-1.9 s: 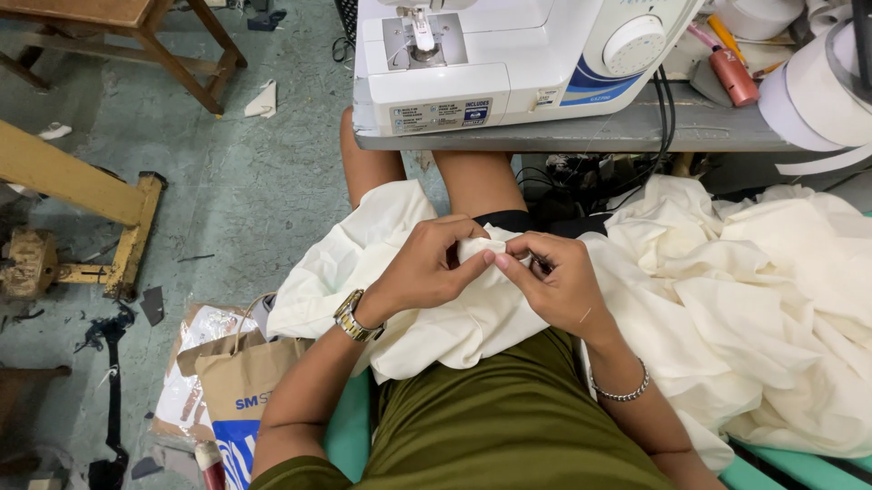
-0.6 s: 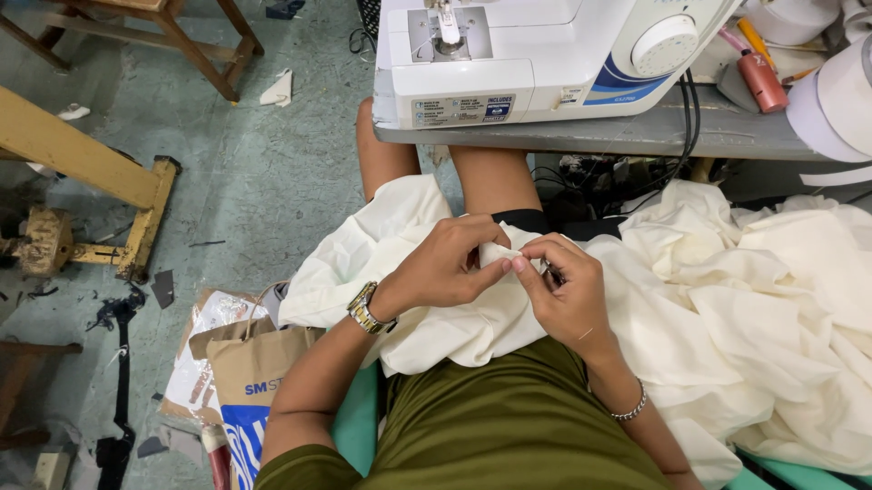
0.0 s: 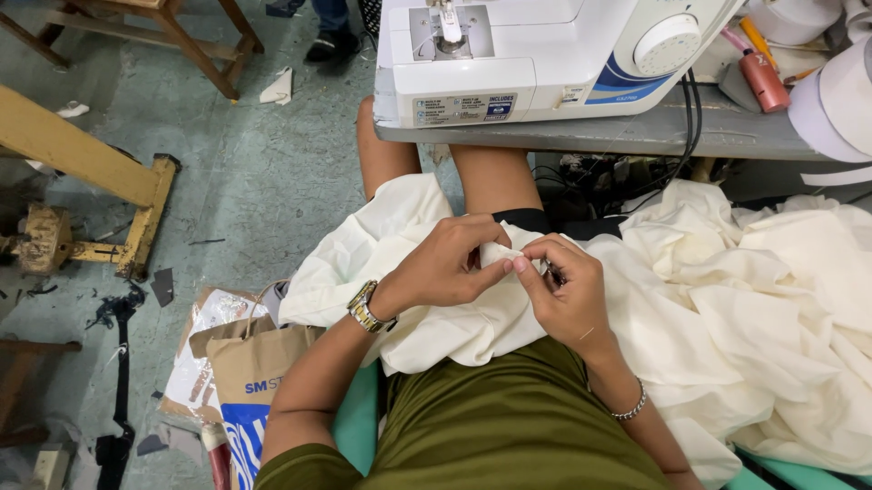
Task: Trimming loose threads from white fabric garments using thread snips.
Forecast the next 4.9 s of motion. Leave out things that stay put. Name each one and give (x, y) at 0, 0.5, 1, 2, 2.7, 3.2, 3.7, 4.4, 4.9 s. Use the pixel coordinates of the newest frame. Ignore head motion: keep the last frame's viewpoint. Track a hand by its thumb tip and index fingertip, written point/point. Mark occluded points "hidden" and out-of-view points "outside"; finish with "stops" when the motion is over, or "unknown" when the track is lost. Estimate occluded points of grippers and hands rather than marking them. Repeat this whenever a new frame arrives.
white fabric garment: (456, 323) (459, 321) (475, 297) (469, 308) (475, 305) (471, 306) stops
red-handled thread snips: (555, 276) (553, 275) (585, 270) (526, 278) stops
left hand: (506, 263)/(508, 259) (510, 262)/(510, 257) (498, 242)/(496, 232) (506, 243)/(508, 234) (511, 246)/(513, 234) stops
right hand: (519, 253)/(519, 266) (521, 253)/(521, 264) (570, 265)/(581, 219) (536, 253)/(502, 268) stops

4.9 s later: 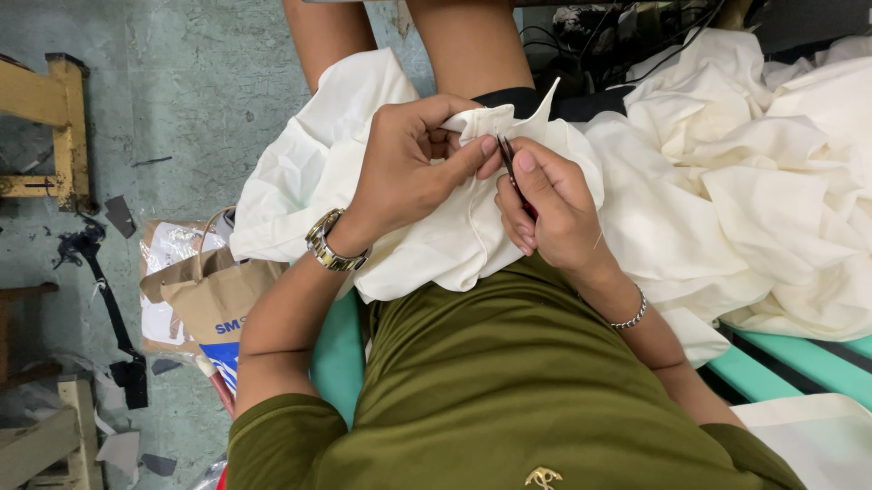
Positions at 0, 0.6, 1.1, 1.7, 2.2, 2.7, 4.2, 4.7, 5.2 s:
red-handled thread snips: (514, 177) (507, 171) (522, 168) (514, 152) (519, 162) (516, 162) (515, 151) stops
left hand: (498, 138)/(499, 119) (491, 141)/(500, 128) (500, 136)/(493, 128) (505, 141)/(504, 128) (504, 141)/(501, 119) (503, 137)/(496, 126) (505, 138)/(506, 142) (504, 138)/(508, 137) (504, 137)/(508, 135)
right hand: (526, 154)/(482, 170) (517, 153)/(486, 180) (528, 145)/(498, 182) (521, 148)/(514, 189) (527, 145)/(505, 184) (525, 147)/(502, 185) (527, 149)/(513, 190) stops

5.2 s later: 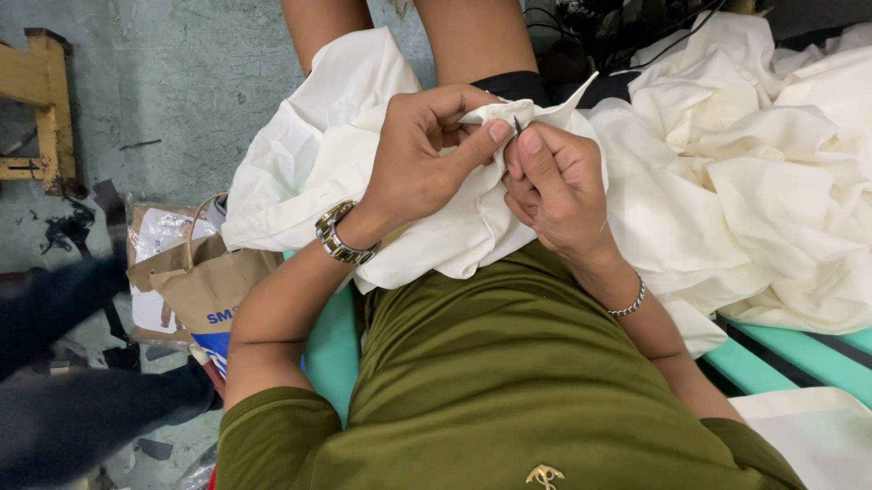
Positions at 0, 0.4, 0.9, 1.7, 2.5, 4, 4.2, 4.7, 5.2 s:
white fabric garment: (447, 223) (452, 217) (454, 225) (465, 201) (451, 229) (476, 174) (481, 168) (482, 175) (462, 163)
red-handled thread snips: (519, 133) (540, 139) (565, 146) (637, 109) (555, 99) (751, 113) (767, 112) (729, 49) (711, 89)
left hand: (509, 123)/(512, 121) (506, 120)/(510, 118) (516, 153)/(536, 152) (466, 168)/(456, 161) (500, 184)/(502, 176) (475, 135)/(463, 85) (471, 133)/(424, 104) (471, 153)/(474, 94) (458, 92)/(450, 88)
right hand: (529, 133)/(520, 178) (553, 144)/(544, 155) (537, 141)/(522, 154) (612, 98)/(598, 123) (536, 83)/(534, 104) (775, 92)/(729, 131) (811, 69)/(759, 111) (688, 28)/(695, 32) (692, 33)/(751, 25)

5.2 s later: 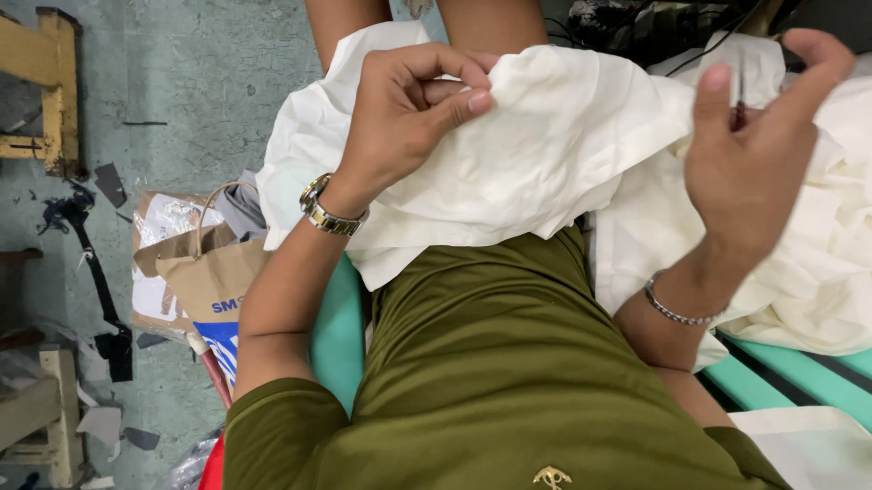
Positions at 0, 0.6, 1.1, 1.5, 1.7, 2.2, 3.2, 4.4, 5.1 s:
white fabric garment: (490, 166) (468, 178) (464, 179) (464, 179) (473, 179) (482, 196) (481, 189) (488, 203) (485, 206)
red-handled thread snips: (740, 106) (545, 148) (544, 145) (578, 138) (573, 142) (584, 151) (596, 136) (599, 158) (556, 182)
left hand: (492, 95)/(483, 91) (492, 96)/(486, 108) (491, 98)/(484, 117) (466, 67)/(462, 90) (471, 78)/(486, 56) (509, 128)/(504, 118) (511, 123)/(503, 135) (507, 149)/(526, 120) (493, 130)/(516, 119)
right hand: (727, 51)/(783, 47) (519, 150)/(536, 144) (519, 143)/(533, 144) (533, 129)/(558, 112) (529, 132)/(555, 114) (541, 133)/(547, 123) (570, 115)/(583, 106) (575, 139)/(569, 164) (520, 156)/(550, 184)

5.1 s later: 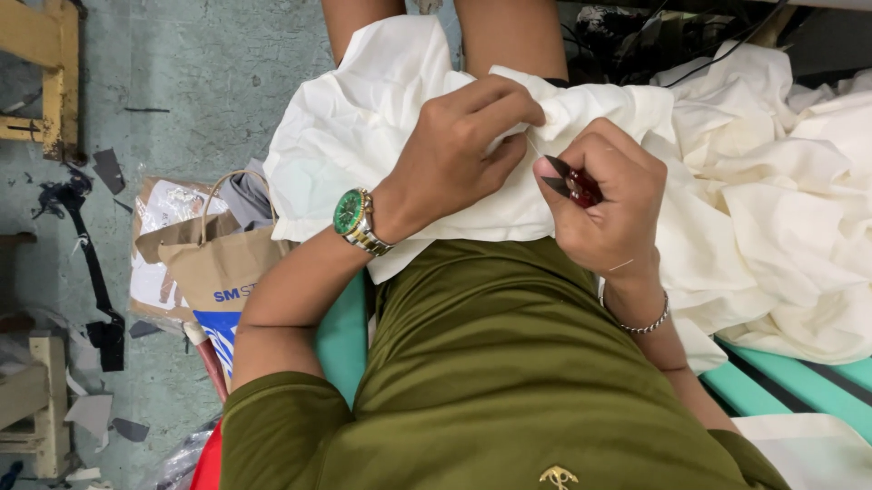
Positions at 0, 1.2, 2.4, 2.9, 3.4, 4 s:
white fabric garment: (501, 204) (486, 185) (486, 181) (487, 182) (485, 185) (492, 183)
red-handled thread snips: (572, 184) (582, 161) (561, 151) (563, 151) (565, 151) (649, 141)
left hand: (511, 130)/(535, 120) (523, 115)/(498, 92) (510, 113)/(532, 116) (510, 118)/(532, 119) (522, 123)/(532, 118) (518, 128)/(523, 127)
right hand: (538, 157)/(565, 186) (522, 148)/(540, 153) (579, 138)/(527, 167) (582, 135)/(527, 167) (588, 136)/(530, 166) (682, 110)/(613, 159)

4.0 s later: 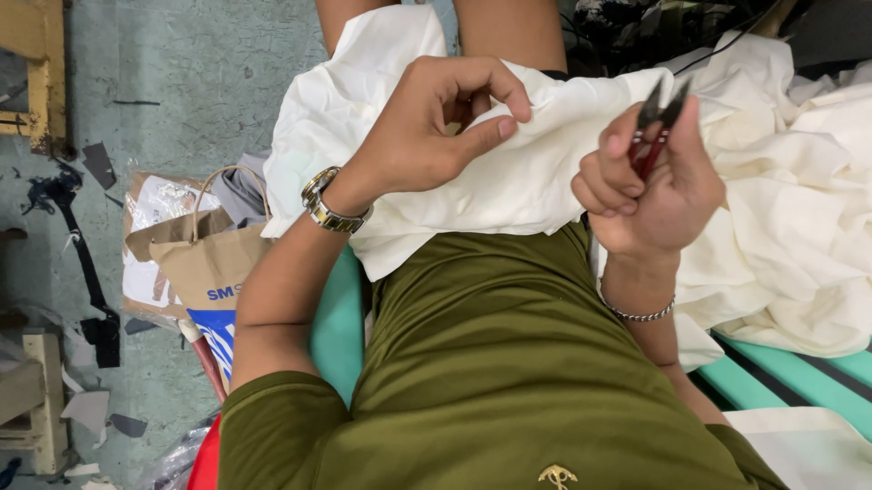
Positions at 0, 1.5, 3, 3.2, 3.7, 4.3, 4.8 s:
white fabric garment: (490, 177) (491, 198) (467, 158) (467, 158) (486, 165) (477, 154) (496, 172)
red-handled thread snips: (653, 133) (553, 180) (641, 128) (649, 144) (650, 120) (765, 117) (628, 210)
left hand: (517, 120)/(522, 119) (522, 116)/(504, 134) (344, 2)/(334, 21) (400, 12)/(377, 48) (468, 167)/(461, 130) (483, 110)/(468, 75) (537, 121)/(536, 114)
right hand: (687, 102)/(615, 152) (533, 174)/(535, 175) (653, 137)/(623, 132) (625, 134)/(634, 136) (600, 111)/(640, 124) (723, 97)/(762, 93) (564, 189)/(595, 165)

